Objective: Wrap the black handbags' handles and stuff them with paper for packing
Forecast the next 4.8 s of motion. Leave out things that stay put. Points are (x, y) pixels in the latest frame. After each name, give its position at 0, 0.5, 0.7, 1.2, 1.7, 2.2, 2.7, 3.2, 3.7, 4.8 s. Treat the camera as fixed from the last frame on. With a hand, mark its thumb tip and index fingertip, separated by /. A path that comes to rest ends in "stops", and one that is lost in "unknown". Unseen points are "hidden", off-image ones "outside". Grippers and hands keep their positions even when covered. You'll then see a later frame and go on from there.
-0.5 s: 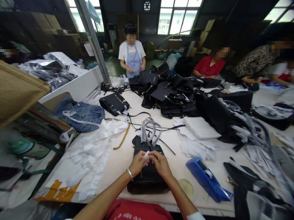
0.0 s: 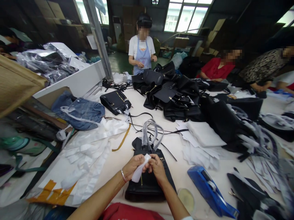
white paper wrap: (141, 168) (142, 167) (141, 167) (141, 163) (137, 163) (139, 163) (140, 164) (140, 164) (142, 163) (137, 166)
left hand: (145, 158)/(146, 161) (145, 160)/(146, 162) (139, 163)/(142, 169) (140, 164)/(143, 167) (144, 166)/(144, 169) (147, 171)/(145, 170) (148, 170)/(146, 170) (145, 167)/(143, 170) (143, 168)/(142, 169) (139, 157)/(140, 166)
right hand: (150, 158)/(149, 157) (148, 156)/(147, 155) (148, 157)/(148, 155) (141, 167)/(142, 160) (149, 191)/(155, 172) (238, 212)/(236, 214) outside (218, 198)/(213, 192) (146, 167)/(142, 166) (166, 155)/(167, 155)

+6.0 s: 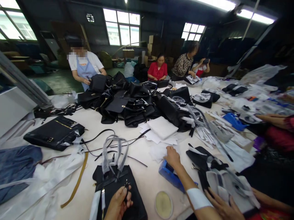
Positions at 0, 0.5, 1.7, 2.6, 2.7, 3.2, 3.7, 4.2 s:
white paper wrap: hidden (156, 152) (126, 193) (123, 200) (123, 199) (124, 198) (127, 192) (131, 191)
left hand: (128, 187)/(131, 188) (129, 180)/(132, 181) (125, 190)/(127, 185) (125, 192)/(127, 185) (125, 192)/(127, 185) (126, 191)/(127, 188) (130, 188)/(131, 178) (131, 183)/(130, 182)
right hand: (166, 155)/(167, 150) (162, 160)/(159, 159) (132, 204)/(126, 190) (130, 187)/(131, 182) (131, 185)/(132, 181) (132, 181)/(133, 178) (134, 180)/(136, 170) (133, 182)/(132, 184)

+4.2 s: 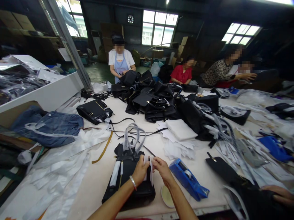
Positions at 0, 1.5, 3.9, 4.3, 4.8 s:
white paper wrap: (149, 166) (157, 166) (149, 175) (149, 174) (147, 170)
left hand: (150, 161)/(149, 160) (156, 168)/(159, 168) (155, 166)/(151, 162) (156, 165)/(152, 162) (150, 161)/(149, 160)
right hand: (153, 160)/(150, 162) (159, 162)/(158, 166) (213, 197)/(214, 202) (165, 168)/(161, 167) (155, 161)/(156, 154)

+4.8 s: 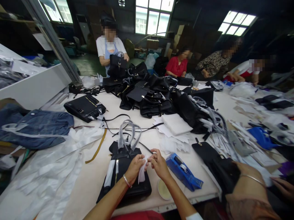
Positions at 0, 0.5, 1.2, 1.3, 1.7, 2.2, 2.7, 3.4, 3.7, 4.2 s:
white paper wrap: (143, 169) (143, 166) (146, 167) (146, 167) (147, 166) (147, 166) (149, 168) stops
left hand: (145, 160)/(145, 158) (146, 158)/(147, 157) (146, 166)/(149, 170) (146, 167)/(150, 170) (150, 169)/(151, 171) (152, 170)/(150, 170) (153, 171)/(151, 170) (152, 171)/(151, 171) stops
right hand: (150, 159)/(151, 152) (150, 158)/(150, 157) (151, 168)/(148, 164) (149, 170)/(147, 166) (149, 172)/(149, 170) (180, 183)/(178, 173) (203, 184)/(202, 186) (208, 190)/(205, 193) (205, 194)/(205, 199) (157, 172)/(152, 169)

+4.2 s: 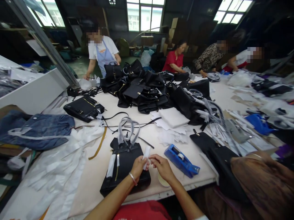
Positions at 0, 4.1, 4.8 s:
left hand: (148, 158)/(148, 161) (127, 139)/(124, 133) (109, 119)/(110, 120)

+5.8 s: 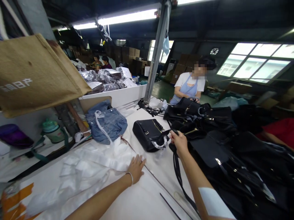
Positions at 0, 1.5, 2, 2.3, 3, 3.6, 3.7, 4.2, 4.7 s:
black handbag with gold zipper: (150, 134) hidden hidden outside outside outside outside hidden hidden
left hand: (144, 171)/(147, 159) outside outside outside outside outside outside outside outside
right hand: (173, 127)/(171, 129) outside outside outside outside outside outside outside outside

